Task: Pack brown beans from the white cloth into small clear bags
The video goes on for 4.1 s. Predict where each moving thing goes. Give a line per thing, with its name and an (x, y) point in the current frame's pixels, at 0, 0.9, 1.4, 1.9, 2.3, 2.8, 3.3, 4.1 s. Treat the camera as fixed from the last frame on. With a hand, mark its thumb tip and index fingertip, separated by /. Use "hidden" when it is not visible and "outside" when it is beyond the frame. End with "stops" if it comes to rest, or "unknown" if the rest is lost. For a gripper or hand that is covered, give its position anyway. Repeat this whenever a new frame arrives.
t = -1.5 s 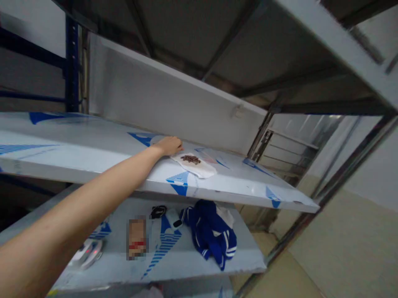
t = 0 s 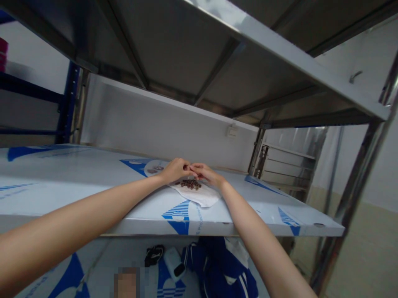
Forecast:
small clear zip bag: (189, 175) (188, 175) (190, 174) (190, 169) (191, 165) (188, 166) (189, 167) (192, 163)
right hand: (189, 169)/(189, 172) (193, 172)/(192, 173) (192, 169)/(189, 170) (196, 164)/(192, 160) (200, 163)/(194, 165) (193, 174)/(191, 175) stops

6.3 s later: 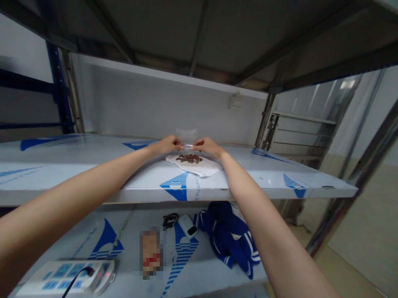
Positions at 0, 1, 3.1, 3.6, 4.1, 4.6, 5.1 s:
small clear zip bag: (187, 140) (185, 139) (210, 150) (209, 152) hidden hidden hidden
small clear zip bag: hidden hidden hidden hidden (166, 143) (184, 147) (188, 149)
left hand: (184, 149)/(182, 151) (186, 149)/(183, 151) (176, 149)/(166, 152) (162, 144)/(162, 145) (163, 143)/(163, 146) (185, 145)/(182, 146) (190, 147)/(188, 148)
right hand: (191, 149)/(192, 151) (191, 149)/(192, 150) (213, 146)/(215, 147) (213, 137)/(216, 140) (206, 137)/(211, 137) (188, 140)/(190, 149) (186, 140)/(189, 151)

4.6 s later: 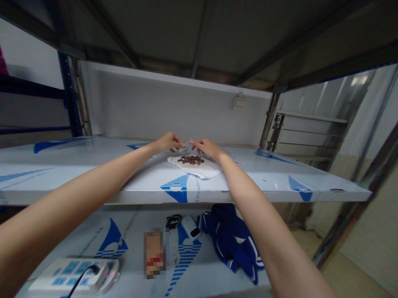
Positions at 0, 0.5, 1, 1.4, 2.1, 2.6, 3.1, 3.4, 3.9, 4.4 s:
small clear zip bag: (185, 148) (189, 150) (190, 152) (190, 150) (190, 145) (187, 143) (191, 142) (190, 140) stops
left hand: (187, 146)/(184, 147) (192, 149)/(189, 150) (191, 145)/(187, 151) (185, 142)/(182, 146) (186, 141)/(187, 148) (184, 138)/(181, 136) (187, 146)/(179, 123) (187, 153)/(185, 155) (184, 153)/(183, 153) (186, 151)/(187, 152)
right hand: (189, 141)/(192, 150) (187, 141)/(191, 152) (191, 147)/(192, 151) (194, 152)/(195, 156) (197, 139)/(190, 139) (194, 146)/(193, 149) (195, 153)/(194, 154) stops

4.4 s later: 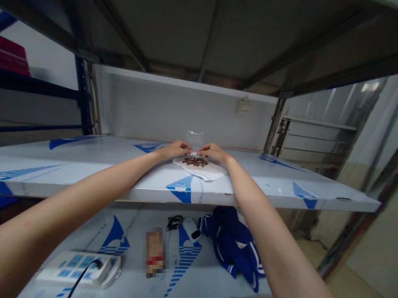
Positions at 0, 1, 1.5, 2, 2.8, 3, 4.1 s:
small clear zip bag: (195, 142) (204, 137) hidden hidden hidden hidden hidden
left hand: (191, 153)/(191, 153) (190, 140)/(188, 149) (172, 149)/(168, 148) (166, 149)/(168, 151) (196, 152)/(196, 155) (195, 150)/(191, 155) (195, 145)/(193, 150)
right hand: (198, 154)/(198, 156) (202, 144)/(203, 151) unknown

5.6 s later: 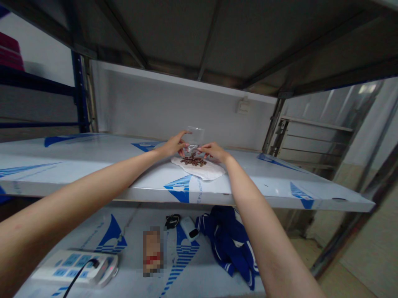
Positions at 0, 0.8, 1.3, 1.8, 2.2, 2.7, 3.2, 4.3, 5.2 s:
left hand: (188, 145)/(191, 134) (191, 152)/(187, 155) (192, 152)/(190, 154) (194, 150)/(191, 154) (195, 144)/(192, 150) (170, 151)/(169, 145) (168, 151)/(166, 146) (165, 147)/(165, 142) unknown

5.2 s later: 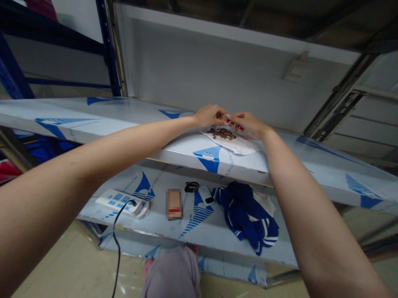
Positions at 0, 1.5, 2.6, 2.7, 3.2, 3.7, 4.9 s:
small clear zip bag: (226, 124) (230, 124) (219, 110) (219, 108) (219, 111) (222, 111) (224, 122)
right hand: (227, 116)/(226, 125) (228, 115)/(225, 114) (228, 120)/(225, 116) (227, 121)/(225, 117) (228, 121)/(226, 122) (226, 127)/(225, 127) (227, 127)/(227, 128)

